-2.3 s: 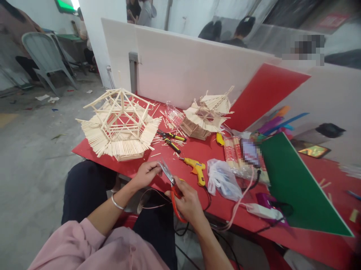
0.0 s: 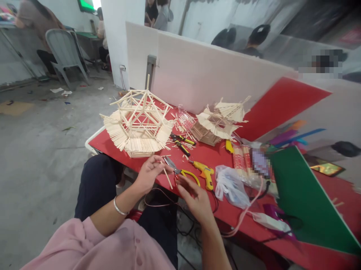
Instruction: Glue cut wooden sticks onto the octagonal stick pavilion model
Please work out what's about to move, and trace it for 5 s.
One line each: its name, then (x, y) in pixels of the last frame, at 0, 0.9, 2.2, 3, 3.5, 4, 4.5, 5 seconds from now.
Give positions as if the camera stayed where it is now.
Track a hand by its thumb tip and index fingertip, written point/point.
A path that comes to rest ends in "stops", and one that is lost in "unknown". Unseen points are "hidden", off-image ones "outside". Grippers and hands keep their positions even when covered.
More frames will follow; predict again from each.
yellow hot glue gun: (205, 171) (205, 171) (147, 116) (142, 114) (140, 113) (138, 113) (134, 113) (132, 113)
thin wooden stick: (167, 176) (149, 139) (134, 131) (132, 130) (130, 130) stops
left hand: (165, 164)/(162, 163) (154, 133)/(152, 134) (144, 130)/(149, 132) (142, 129)/(148, 135) (139, 130)/(147, 136) (137, 129)/(145, 137) (136, 129)/(145, 136) (136, 129)/(142, 138)
right hand: (178, 185)/(177, 175) (207, 178)/(207, 177) (152, 128)/(163, 122) (150, 123)/(160, 117) (150, 123)/(160, 120) (148, 123)/(158, 120) (144, 123)/(155, 114) (142, 123)/(153, 113)

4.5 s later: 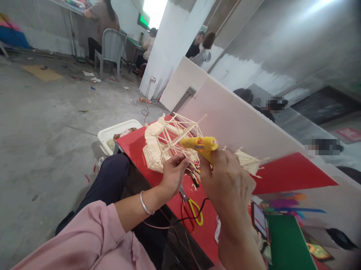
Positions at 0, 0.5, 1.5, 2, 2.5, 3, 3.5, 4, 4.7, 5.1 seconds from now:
yellow hot glue gun: (201, 145) (201, 144) (200, 144) (201, 144) (201, 144) (200, 143) (200, 143) (200, 143) (228, 154) (227, 155)
thin wooden stick: (179, 150) (179, 150) (178, 151) (179, 151) (178, 151) (178, 150) (179, 150) (179, 150) (190, 154) (192, 154)
left hand: (194, 156)/(189, 161) (194, 156)/(186, 161) (193, 156)/(186, 161) (193, 156)/(186, 161) (192, 156)/(186, 161) (193, 157)/(186, 162) (193, 157)/(187, 162) (194, 156)/(186, 159) (200, 151)/(192, 155) (199, 151)/(193, 154)
right hand: (202, 153)/(210, 149) (201, 153)/(210, 148) (200, 153)/(210, 148) (202, 153)/(212, 148) (202, 154)/(211, 146) (202, 153)/(210, 145) (203, 152)/(210, 145) (203, 153)/(209, 148) (218, 163)/(237, 160) (219, 163)/(236, 164)

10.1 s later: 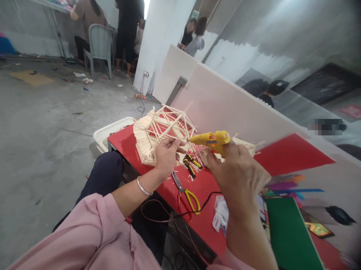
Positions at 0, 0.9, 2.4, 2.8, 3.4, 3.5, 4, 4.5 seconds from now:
scissors with red and yellow handles: (183, 192) (183, 192) (198, 206) (196, 202) (189, 202) (196, 209) (192, 205) (194, 213)
yellow hot glue gun: (212, 140) (225, 203) (212, 198) stops
thin wooden stick: (178, 140) (179, 138) (194, 164) (195, 178) (185, 175) (186, 175) (191, 184) (186, 185)
left hand: (182, 137)/(179, 142) (184, 137)/(180, 141) (201, 161)/(191, 163) (200, 177)/(192, 177) (192, 174)/(182, 174) (192, 175)/(183, 175) (197, 183)/(187, 184) (185, 203)/(184, 200)
right hand: (212, 150)/(224, 144) (222, 211)/(219, 215) (187, 202)/(195, 190) (185, 199)/(196, 186) (181, 201)/(187, 193) (185, 206)/(190, 195) (180, 202)/(189, 191) (181, 208)/(189, 198)

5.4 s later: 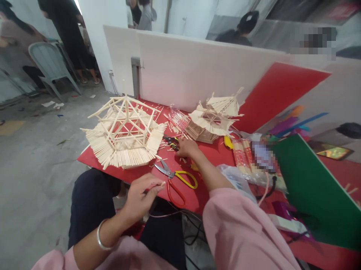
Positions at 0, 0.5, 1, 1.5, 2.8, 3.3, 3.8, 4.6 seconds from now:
black and yellow pliers: (174, 143) (204, 148) (173, 195) (170, 197) (170, 204) (174, 204) (168, 200) (172, 154)
thin wooden stick: (155, 186) (154, 178) (147, 192) (142, 192) (143, 195) (145, 192) (143, 191) (144, 133)
left hand: (161, 184)/(164, 187) (159, 178)/(165, 175) (156, 189)/(161, 197) (151, 190)/(153, 198) (153, 201)/(149, 210) (151, 193)/(152, 196) (152, 191)/(151, 199) (143, 139)/(142, 141)
right hand: (177, 153)/(179, 139) (201, 159)/(194, 150) (184, 215)/(176, 180) (179, 218)/(171, 183) (177, 222)/(169, 196) (177, 229)/(165, 199) (174, 222)/(167, 197) (170, 148)/(171, 148)

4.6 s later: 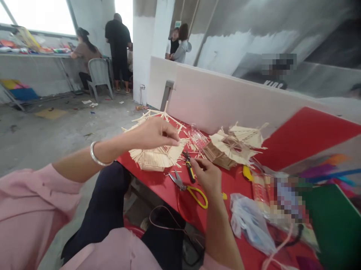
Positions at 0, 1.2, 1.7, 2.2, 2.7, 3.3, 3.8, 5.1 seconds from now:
scissors with red and yellow handles: (187, 191) (187, 191) (187, 191) (187, 191) (187, 191) (185, 190) (184, 221) (170, 218)
thin wooden stick: (179, 140) (176, 134) (176, 135) (175, 139) (177, 138) (185, 199) (170, 197) (158, 201)
left hand: (178, 144)/(176, 146) (168, 139)/(170, 140) (164, 136)/(165, 143) (166, 137)/(169, 141) (164, 138)/(162, 144) (180, 206)/(187, 213) (173, 195)/(173, 200) (166, 201)/(166, 210)
right hand: (190, 160)/(189, 161) (161, 137)/(158, 138) (158, 139)/(154, 144) (175, 153)/(173, 149) (179, 145)/(176, 141) (188, 207)/(191, 192) (173, 230)/(181, 210) (158, 221)/(167, 200)

